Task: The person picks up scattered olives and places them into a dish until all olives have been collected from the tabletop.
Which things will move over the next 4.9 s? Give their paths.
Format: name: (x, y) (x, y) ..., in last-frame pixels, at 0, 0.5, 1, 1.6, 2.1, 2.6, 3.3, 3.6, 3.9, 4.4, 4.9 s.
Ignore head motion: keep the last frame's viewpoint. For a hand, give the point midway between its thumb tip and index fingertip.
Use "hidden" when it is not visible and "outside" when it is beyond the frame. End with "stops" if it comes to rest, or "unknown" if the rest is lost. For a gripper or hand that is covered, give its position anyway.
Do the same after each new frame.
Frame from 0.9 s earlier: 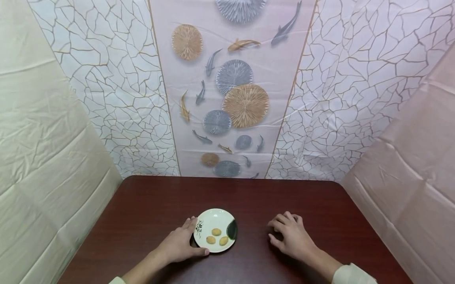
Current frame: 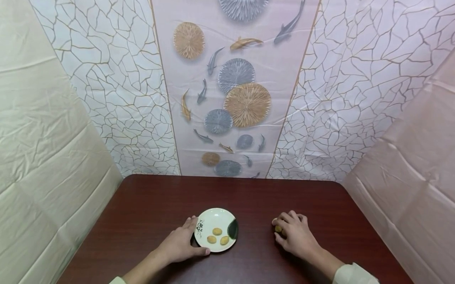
yellow olive: (278, 229) (279, 228) (278, 228) (278, 229) (277, 228) (271, 226) (258, 226) (254, 226) (248, 227) (239, 227) (233, 228)
right hand: (277, 227) (278, 227) (279, 228) (279, 229) (277, 228) (273, 225) (261, 225) (256, 226) (249, 226) (240, 227) (235, 229)

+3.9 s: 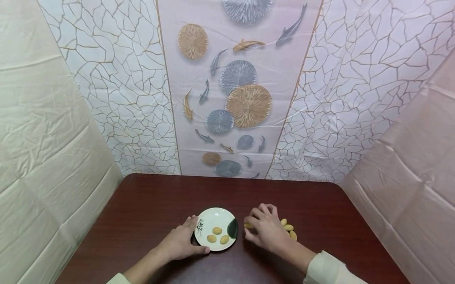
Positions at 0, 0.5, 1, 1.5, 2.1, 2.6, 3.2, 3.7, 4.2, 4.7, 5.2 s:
yellow olive: (248, 226) (239, 226) (234, 227) (231, 228) (228, 227) stops
right hand: (249, 226) (240, 226) (236, 228) (233, 229) (231, 230) (230, 230) (235, 230) (247, 225) (259, 221) (267, 220) (273, 220)

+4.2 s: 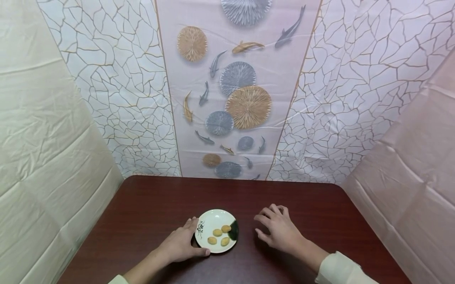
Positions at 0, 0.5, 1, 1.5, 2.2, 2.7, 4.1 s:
yellow olive: (275, 223) (275, 223) (275, 223) (275, 223) (273, 222) (272, 221) (258, 221)
right hand: (259, 223) (268, 222) (274, 221) (276, 222) (278, 221) (277, 220) (262, 221)

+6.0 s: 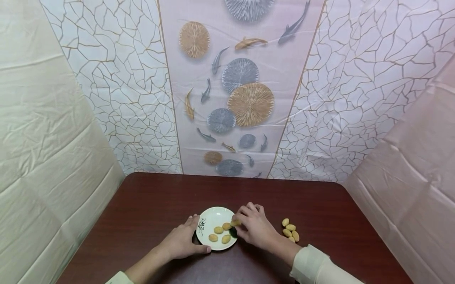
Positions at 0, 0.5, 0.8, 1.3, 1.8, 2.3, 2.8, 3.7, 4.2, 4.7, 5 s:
yellow olive: (236, 222) (234, 228) (232, 229) stops
right hand: (238, 225) (236, 229) (235, 231) (233, 230) (237, 228) (250, 222) (260, 224) (276, 223) (283, 221) stops

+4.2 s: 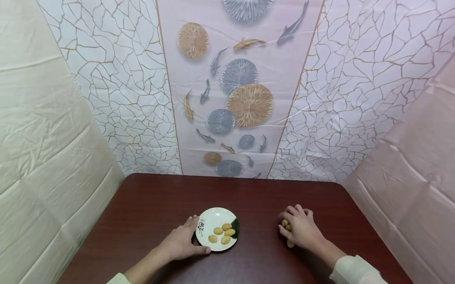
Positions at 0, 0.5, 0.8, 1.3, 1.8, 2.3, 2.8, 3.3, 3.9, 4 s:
yellow olive: (285, 222) (285, 223) (285, 222) (285, 222) (282, 222) (271, 222) (263, 224) (253, 224) (245, 224) (244, 224)
right hand: (283, 221) (285, 221) (285, 221) (285, 221) (282, 221) (272, 222) (265, 223) (254, 224) (246, 224) (246, 224)

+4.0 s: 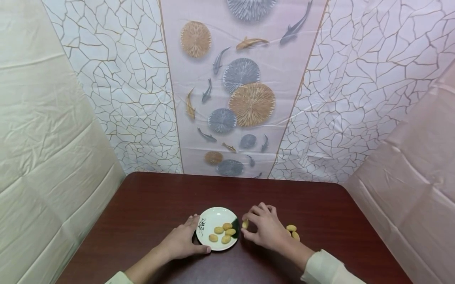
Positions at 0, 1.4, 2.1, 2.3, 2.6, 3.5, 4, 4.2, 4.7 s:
yellow olive: (245, 224) (237, 225) (235, 223) stops
right hand: (247, 224) (239, 226) (238, 223) (237, 223) (237, 222) (252, 225) (261, 226) (265, 226) (272, 227)

